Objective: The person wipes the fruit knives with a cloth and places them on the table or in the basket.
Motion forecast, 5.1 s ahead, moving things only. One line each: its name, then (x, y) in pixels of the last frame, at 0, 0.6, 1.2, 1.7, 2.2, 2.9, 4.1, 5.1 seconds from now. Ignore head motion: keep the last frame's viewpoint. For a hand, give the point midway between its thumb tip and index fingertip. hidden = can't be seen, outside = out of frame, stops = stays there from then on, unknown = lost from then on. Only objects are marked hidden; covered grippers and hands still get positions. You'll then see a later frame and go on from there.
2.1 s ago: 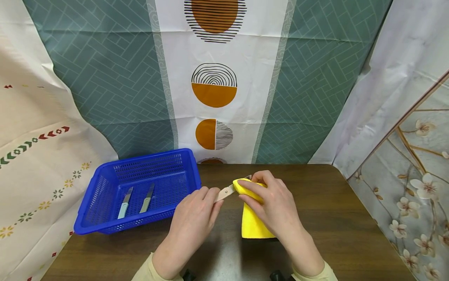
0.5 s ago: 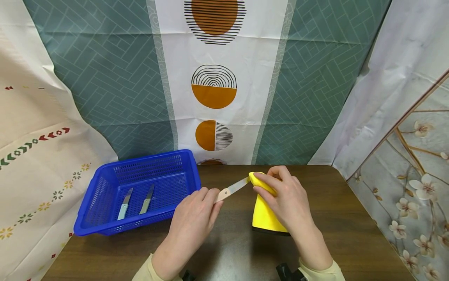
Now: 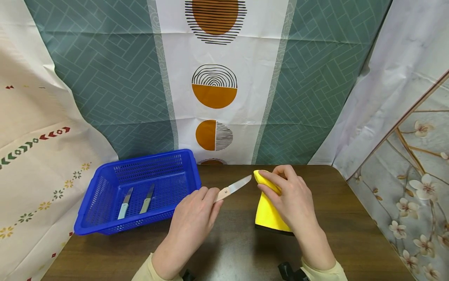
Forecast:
yellow cloth: (268, 205) (257, 210) (251, 216) (250, 217) (251, 216) (253, 214) (261, 208) (268, 205)
right hand: (258, 182) (244, 190) (234, 195) (233, 196) (234, 196) (237, 194) (249, 187) (257, 183)

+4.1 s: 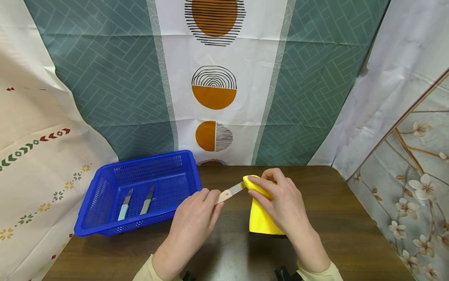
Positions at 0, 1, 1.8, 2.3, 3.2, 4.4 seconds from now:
cream-handled fruit knife: (229, 193) (230, 192) (215, 188) (193, 186) (169, 180) (169, 188)
yellow cloth: (261, 208) (267, 205) (269, 207) (276, 208) (282, 218) (278, 221)
left hand: (219, 202) (219, 202) (205, 199) (184, 195) (159, 189) (161, 200)
right hand: (248, 187) (257, 183) (258, 183) (263, 185) (266, 196) (262, 202)

